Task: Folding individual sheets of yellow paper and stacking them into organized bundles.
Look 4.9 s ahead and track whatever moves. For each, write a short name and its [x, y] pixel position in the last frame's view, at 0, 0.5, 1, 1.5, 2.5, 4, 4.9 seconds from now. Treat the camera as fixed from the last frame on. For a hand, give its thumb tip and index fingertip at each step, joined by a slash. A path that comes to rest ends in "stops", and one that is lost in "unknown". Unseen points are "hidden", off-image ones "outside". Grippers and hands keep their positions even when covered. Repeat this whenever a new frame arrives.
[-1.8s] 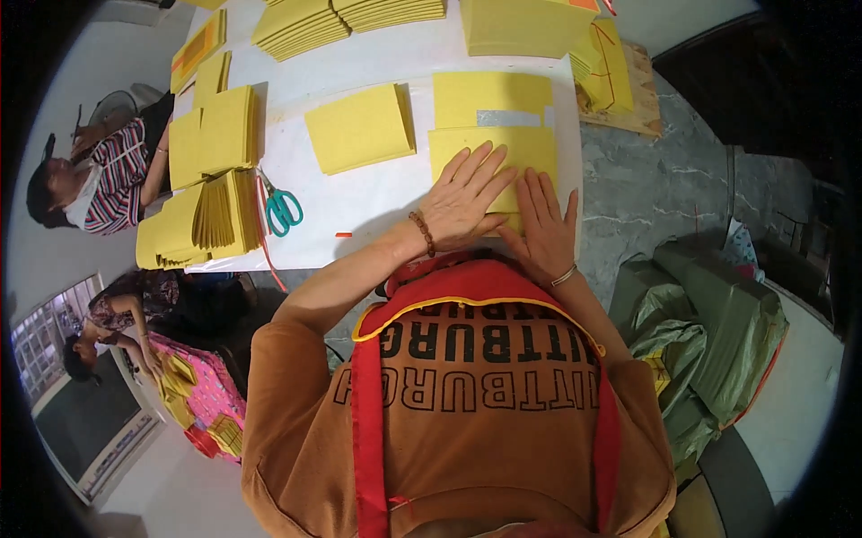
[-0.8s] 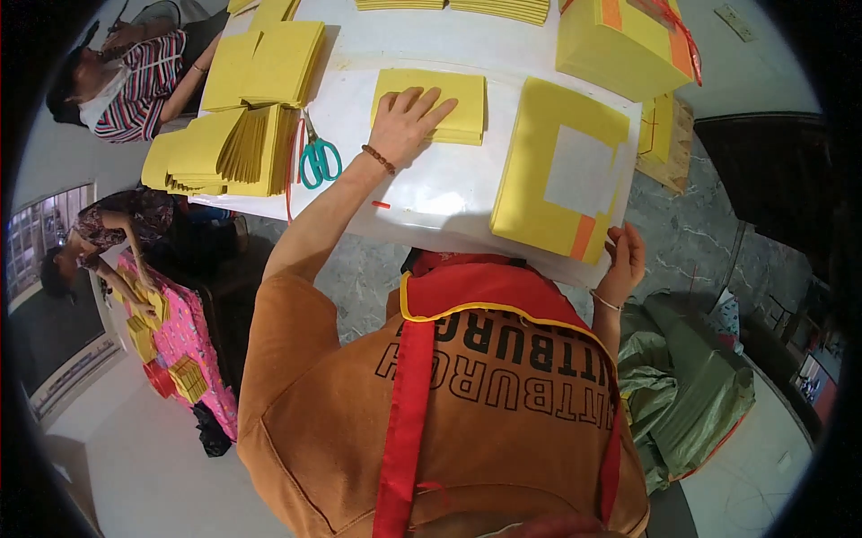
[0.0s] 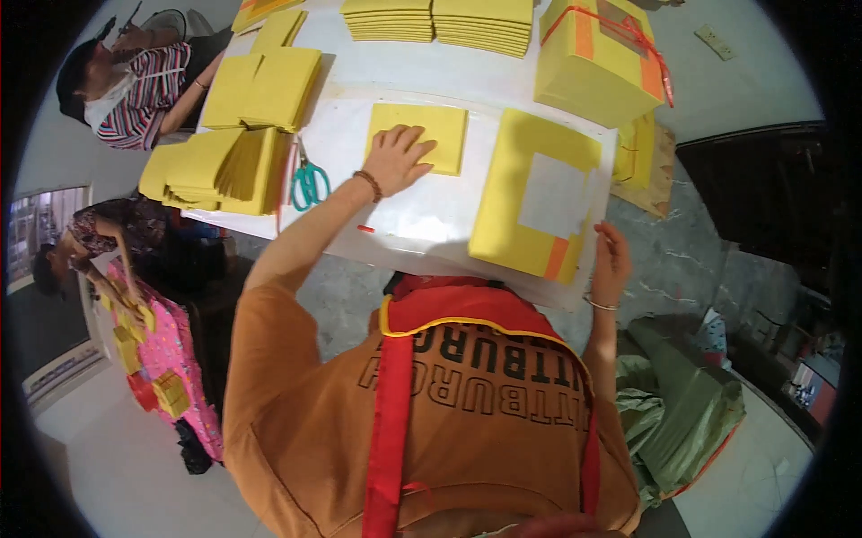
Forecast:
left hand: [428, 164]/[432, 139] [491, 184]/[486, 149] [474, 176]/[480, 166] [504, 261]/[522, 239] [509, 221]/[507, 218] [506, 259]/[533, 245] [503, 260]/[529, 247]
right hand: [599, 237]/[600, 226] [566, 236]/[570, 222] [591, 222]/[582, 203] [563, 235]/[558, 230] [571, 237]/[560, 221] [569, 232]/[559, 220] [567, 231]/[561, 217]

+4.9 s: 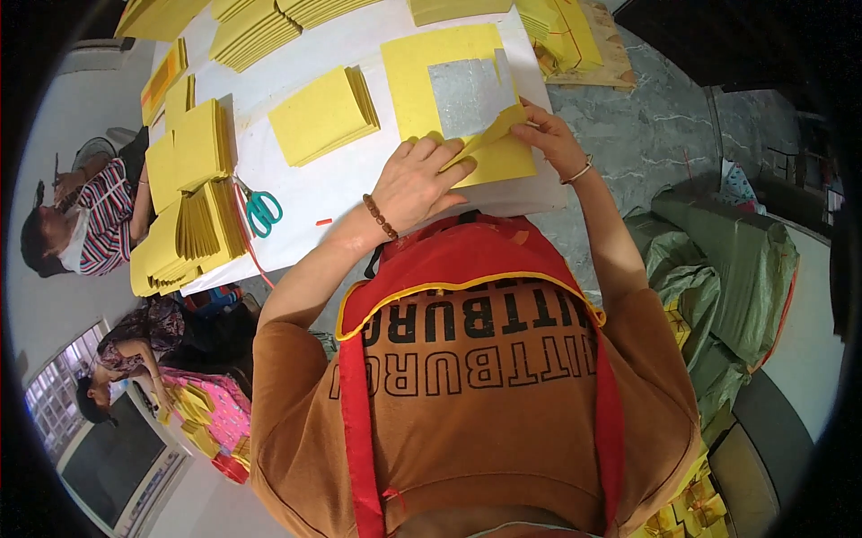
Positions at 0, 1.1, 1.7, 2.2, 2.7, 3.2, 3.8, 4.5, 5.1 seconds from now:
left hand: [458, 188]/[475, 161] [451, 154]/[449, 151] [448, 163]/[448, 161] [444, 165]/[448, 164] [444, 169]/[449, 165] [446, 169]/[445, 168] [446, 166]/[450, 163] [466, 187]/[472, 151] [461, 177]/[470, 152]
right hand: [515, 128]/[503, 118] [517, 122]/[505, 120] [517, 121]/[502, 106] [528, 110]/[507, 104] [534, 116]/[511, 106] [539, 131]/[534, 113] [537, 157]/[534, 122] [519, 135]/[525, 106] [535, 115]/[527, 108]

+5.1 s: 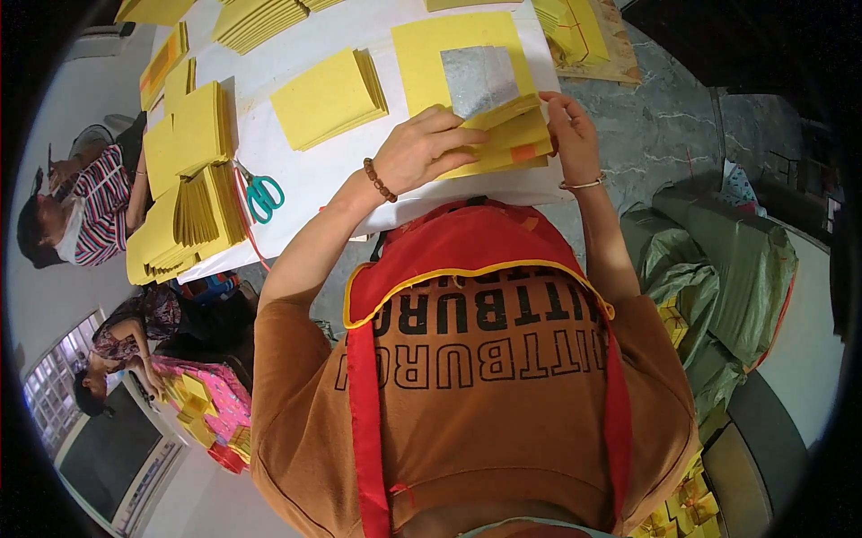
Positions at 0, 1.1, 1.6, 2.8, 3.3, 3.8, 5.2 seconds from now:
yellow foil sheet with orange stripe: [465, 85] [469, 86] [470, 84] [472, 93] [476, 98] [477, 102] [482, 85]
left hand: [473, 163]/[482, 138] [465, 166]/[464, 148] [464, 176]/[464, 153] [389, 118]/[414, 91] [440, 141]/[453, 118] [441, 147]/[454, 126] [407, 85]/[416, 62]
right hand: [549, 105]/[540, 98] [528, 88]/[505, 77] [525, 90]/[507, 77] [520, 95]/[509, 81] [540, 102]/[519, 86] [569, 109]/[546, 99] [539, 98]/[531, 67]

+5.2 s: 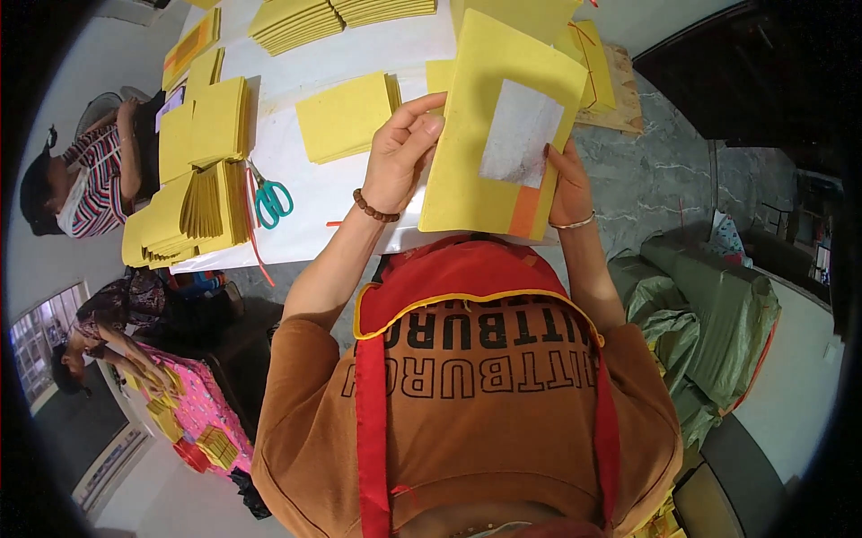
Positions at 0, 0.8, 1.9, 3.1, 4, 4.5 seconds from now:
yellow foil sheet with orange stripe: [504, 130] [510, 134] [478, 115] [480, 130] stops
bunch of yellow sheets with silver foil: hidden hidden [538, 193] [551, 124] [498, 142] [501, 147]
left hand: [437, 121]/[447, 100] [466, 112]/[476, 111] [467, 117]/[486, 100] [504, 180]/[517, 132] [482, 174]/[453, 120] [487, 173]/[459, 127]

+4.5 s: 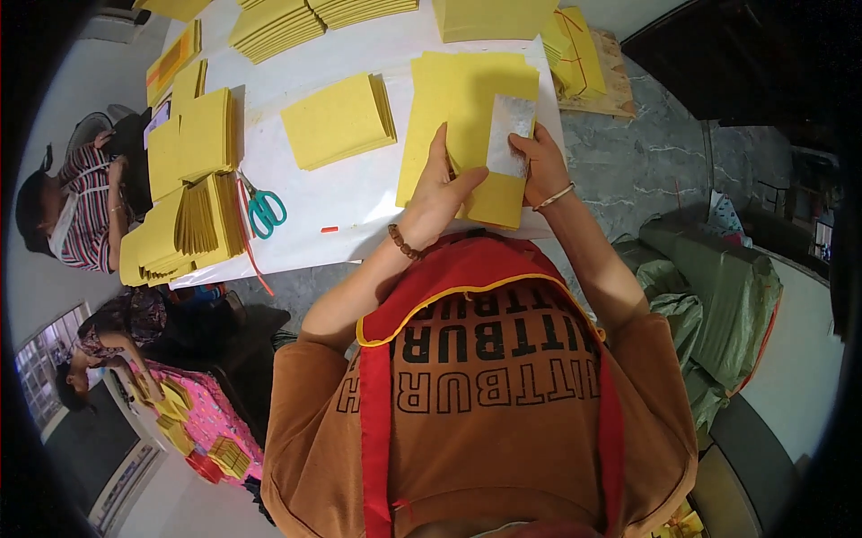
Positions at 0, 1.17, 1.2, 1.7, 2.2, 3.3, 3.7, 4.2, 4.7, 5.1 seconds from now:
bunch of yellow sheets with silver foil: [493, 141] [643, 205] [642, 206] [571, 144] [551, 130] [498, 132] [503, 129] [464, 119] [443, 122] [472, 123]
left hand: [480, 170]/[449, 124] [595, 255]/[611, 223] [595, 255]/[610, 224] [546, 176]/[563, 157] [516, 131]/[530, 123] [452, 129]/[447, 99] [483, 134]/[478, 101] [438, 128]/[431, 92] [418, 131]/[410, 95] [432, 137]/[428, 107]
right hand: [512, 134]/[512, 116] [645, 209]/[643, 181] [647, 210]/[645, 184] [587, 150]/[580, 123] [572, 136]/[567, 115] [534, 143]/[535, 118] [537, 139]/[539, 120] [544, 138]/[540, 124] [646, 111]/[636, 80] [529, 128]/[529, 104]

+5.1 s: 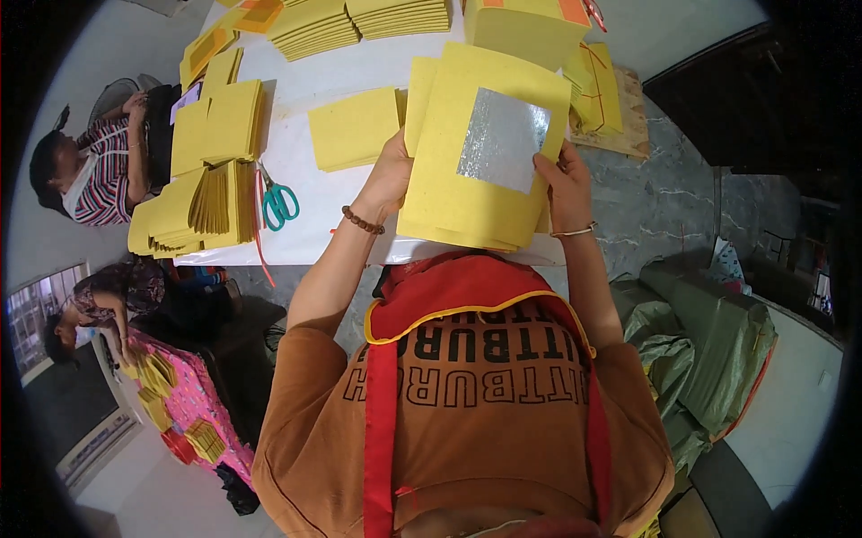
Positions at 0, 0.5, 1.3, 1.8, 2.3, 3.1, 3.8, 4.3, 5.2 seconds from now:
bunch of yellow sheets with silver foil: [485, 148] [488, 154] [486, 159] [473, 178] [469, 192] [508, 185] [637, 217] [650, 194] [656, 194]
left hand: [446, 157]/[445, 128] [455, 169]/[457, 137] [429, 130]/[447, 121] [429, 91]/[441, 79] [421, 111]/[418, 94] [461, 211]/[469, 159] [614, 230]/[622, 193] [607, 113]/[605, 124] [553, 84]/[543, 87]
right hand: [538, 158]/[541, 135] [543, 162]/[549, 131] [540, 182]/[552, 142] [526, 193]/[525, 151] [514, 195]/[502, 175] [533, 219]/[530, 195] [646, 236]/[632, 223] [657, 207]/[650, 199] [665, 200]/[658, 200]

